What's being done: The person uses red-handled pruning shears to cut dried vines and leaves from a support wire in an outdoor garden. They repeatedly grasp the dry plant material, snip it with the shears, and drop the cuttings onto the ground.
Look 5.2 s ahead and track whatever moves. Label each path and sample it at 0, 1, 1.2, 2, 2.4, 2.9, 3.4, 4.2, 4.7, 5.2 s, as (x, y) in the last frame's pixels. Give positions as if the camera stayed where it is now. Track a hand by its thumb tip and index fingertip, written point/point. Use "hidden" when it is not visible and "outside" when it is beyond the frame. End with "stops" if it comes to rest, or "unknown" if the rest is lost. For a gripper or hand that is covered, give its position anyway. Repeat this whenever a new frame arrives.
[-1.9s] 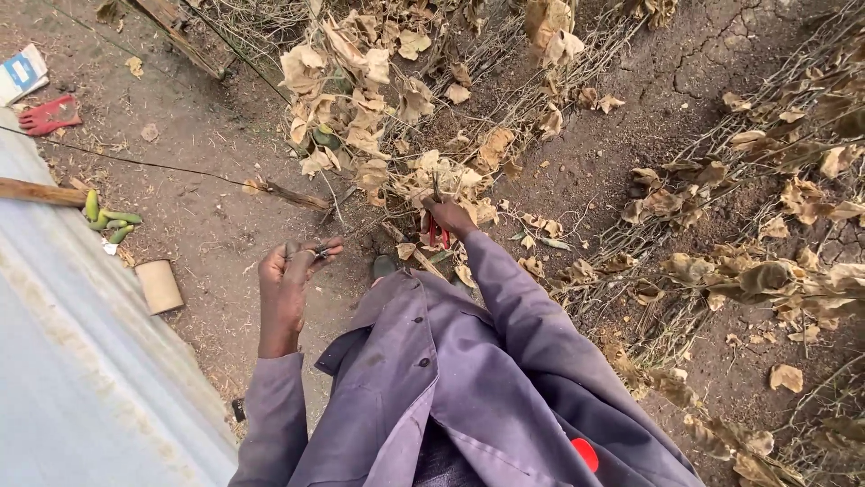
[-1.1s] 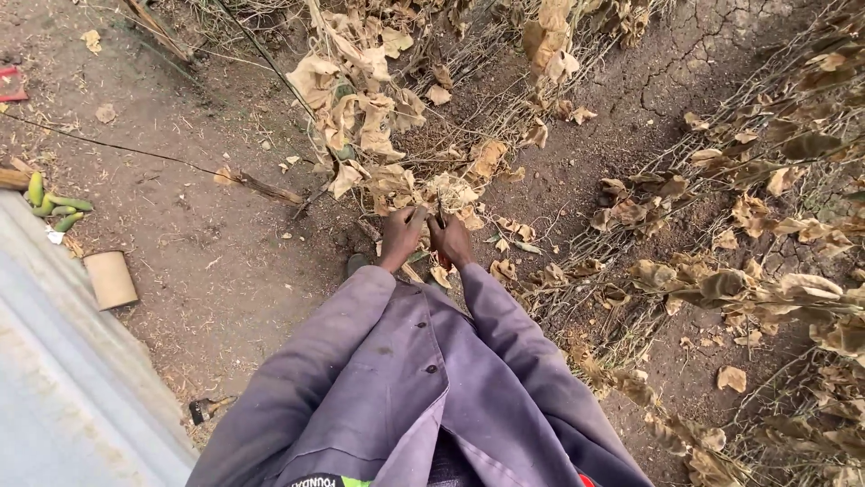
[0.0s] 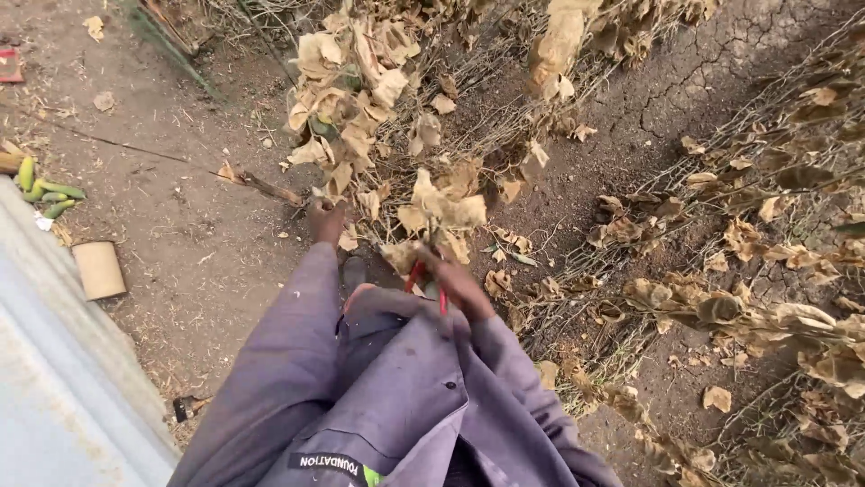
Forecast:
red-handled pruning shears: (430, 265) (419, 215) (377, 129) (517, 11) (483, 80) (381, 226) (421, 190) (452, 213) (462, 253) (408, 274)
dried vine with clustered tan leaves: (365, 122) (367, 145) (362, 183) (416, 149) (424, 169) (386, 147) (394, 141) (420, 147) (392, 152) (391, 120)
green support twine: (268, 47) (227, 68) (247, 99) (176, 211) (135, 199) (228, 187) outside (268, 30) stops
left hand: (346, 207)/(324, 204) (292, 161)/(308, 173) (311, 189)/(311, 194) (127, 292)/(142, 329) outside/(40, 357) (3, 294)/(3, 319) outside (437, 209)/(440, 201) (422, 215)/(420, 218) (412, 207)/(418, 205)
right hand: (413, 247)/(409, 261) (396, 198)/(406, 189) (342, 134)/(369, 100) outside (477, 80)/(469, 83) (368, 217)/(361, 215) (414, 191)/(411, 172) (442, 213)/(444, 194) (468, 227)/(460, 220) (404, 261)/(396, 264)

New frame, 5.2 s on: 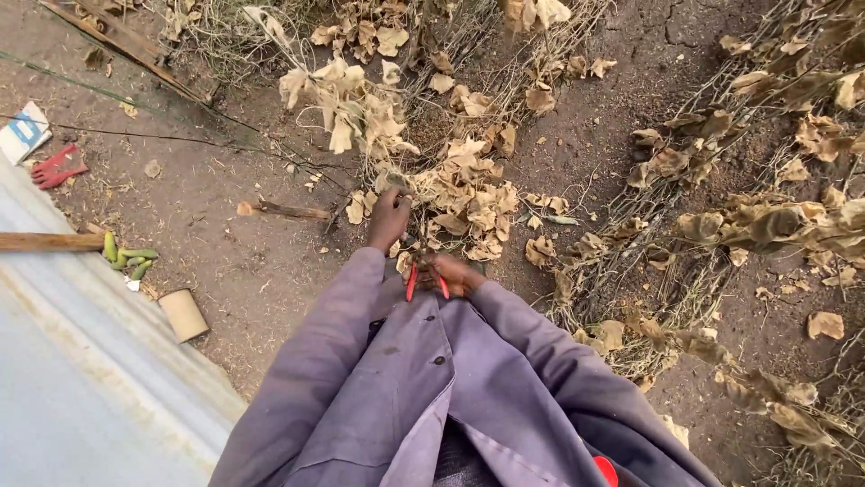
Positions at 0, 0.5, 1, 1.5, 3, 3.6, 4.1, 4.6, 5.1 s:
red-handled pruning shears: (424, 268) (426, 213) (437, 234) (434, 237) outside (389, 180) (395, 198) (387, 202) (406, 164)
dried vine with clustered tan leaves: (368, 122) (383, 140) (380, 136) (382, 143) (418, 215) (408, 240) (419, 253) (412, 257) (405, 244)
green support twine: (149, 108) (149, 108) (149, 108) (149, 108) (149, 108) (143, 126) (204, 144) (273, 156) (278, 115)
left hand: (409, 202)/(416, 198) (413, 201)/(413, 206) (421, 192)/(413, 189) (379, 183)/(364, 176) (385, 194)/(391, 182) (384, 200)/(390, 194) (399, 225)/(407, 211) (390, 224)/(393, 217) (372, 232)/(383, 212)
right hand: (417, 256)/(411, 260) (413, 211)/(419, 214) (430, 227)/(434, 241) (403, 215)/(417, 220) outside (372, 189)/(372, 185) (385, 208)/(380, 217) (380, 215)/(376, 216) (400, 165)/(392, 158)

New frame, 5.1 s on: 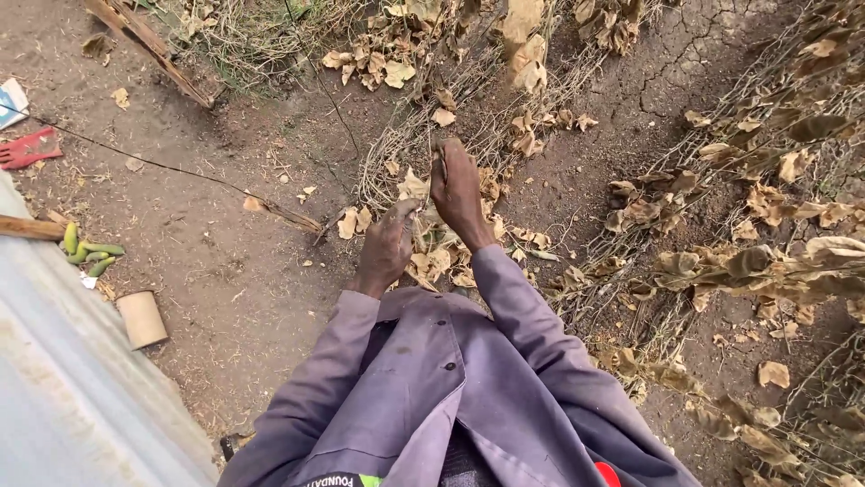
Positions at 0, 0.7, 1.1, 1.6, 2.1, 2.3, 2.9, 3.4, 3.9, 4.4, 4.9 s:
red-handled pruning shears: (442, 162) (414, 191) (342, 172) (275, 200) (462, 262) (444, 259) (461, 262) (457, 231) (480, 233) (479, 234) (520, 263)
dried vine with clustered tan leaves: (432, 237) (462, 241) (466, 212) (459, 225) (448, 230) (452, 227) (460, 225) (453, 230) (466, 226) (469, 221) (481, 196)
green support twine: (331, 101) (304, 98) (226, 229) (188, 297) (240, 153) (256, 107) stops
left hand: (401, 223)/(416, 203) (423, 218)/(433, 205) (415, 195)/(424, 198) (406, 185)/(414, 201) (394, 197)/(397, 212) (402, 198)/(406, 212) (409, 199)/(416, 213) (414, 181)/(426, 198) (431, 192)/(430, 199) (351, 184)/(345, 195) (378, 213)/(359, 224)
right hand: (436, 162)/(430, 156) (408, 193)/(395, 180) (334, 171)/(306, 156) (289, 206)/(268, 188) (445, 250)/(443, 257) (430, 252)/(429, 259) (451, 253)/(450, 259) (447, 230)/(451, 243) (472, 227)/(477, 246) (467, 244)/(467, 256) (519, 241)/(505, 242)

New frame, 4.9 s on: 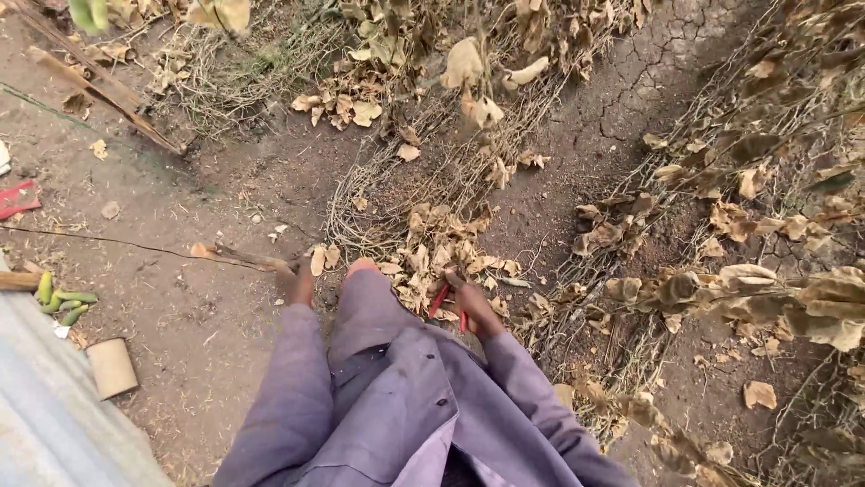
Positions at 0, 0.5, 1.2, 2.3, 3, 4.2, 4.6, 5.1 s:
red-handled pruning shears: (450, 294) (478, 295) (516, 229) outside (520, 75) (503, 81) (493, 120) (543, 148)
dried vine with pale leaves: (223, 16) (223, 16) (435, 3) (461, 63) (475, 100) (470, 140) (476, 154) (456, 166)
green support twine: hidden hidden hidden outside outside outside outside (419, 113)
left hand: (316, 249)/(301, 261) (384, 114)/(382, 95) outside (449, 4)/(443, 4) outside (390, 18)/(402, 56) (457, 63)/(473, 80) (421, 85)/(432, 105)
right hand: (447, 272)/(436, 273) (481, 269)/(467, 270) (524, 206)/(512, 207) outside (507, 77)/(506, 85) (496, 94)/(497, 93) (480, 133)/(481, 133) (536, 126)/(534, 131)

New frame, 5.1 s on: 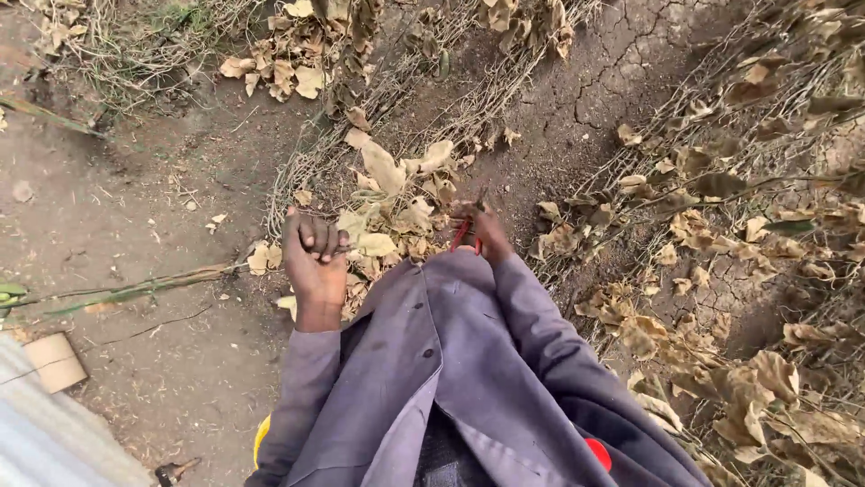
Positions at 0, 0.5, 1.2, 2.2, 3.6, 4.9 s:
red-handled pruning shears: (469, 226) (436, 186) (492, 127) (521, 142) (483, 147) (536, 148)
dried vine with pale leaves: (389, 203) (390, 192) (414, 199) (449, 165) (498, 119) (545, 116)
green support twine: (291, 254) (271, 286) (255, 208) (167, 219) hidden hidden
left hand: (295, 212)/(306, 245) (346, 246)/(338, 287) (239, 295)/(240, 354) (121, 336)/(131, 401) (329, 307)/(294, 301) (497, 125)/(480, 138)
right hand: (462, 202)/(461, 203) (427, 163)/(419, 176) (493, 111)/(489, 109) (512, 146)/(513, 139) (479, 125)/(482, 120) (522, 146)/(526, 160)

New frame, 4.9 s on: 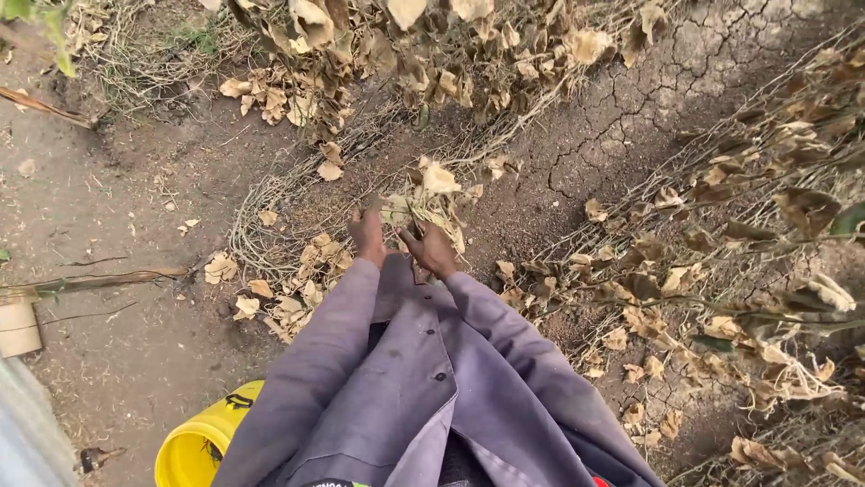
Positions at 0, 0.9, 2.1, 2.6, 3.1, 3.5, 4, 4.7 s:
red-handled pruning shears: (416, 233) (404, 259) (355, 226) (315, 231) (341, 216) (332, 180) (362, 140) (413, 175)
dried vine with pale leaves: (424, 206) (351, 191) (361, 204) hidden hidden hidden hidden hidden
withered vine with brown leaves: hidden hidden outside outside outside (337, 137) (385, 178) (396, 151)
left hand: (385, 205)/(373, 213) (335, 211)/(330, 203) (304, 195)/(300, 193) outside outside (264, 92)/(286, 86) (353, 185)/(357, 193) (367, 164)/(382, 158)
right hand: (401, 229)/(406, 242) (382, 247)/(383, 249) (325, 218)/(335, 217) (287, 220)/(297, 221) (308, 204)/(322, 203) (301, 159)/(315, 158) (337, 148)/(341, 135) (399, 157)/(412, 159)

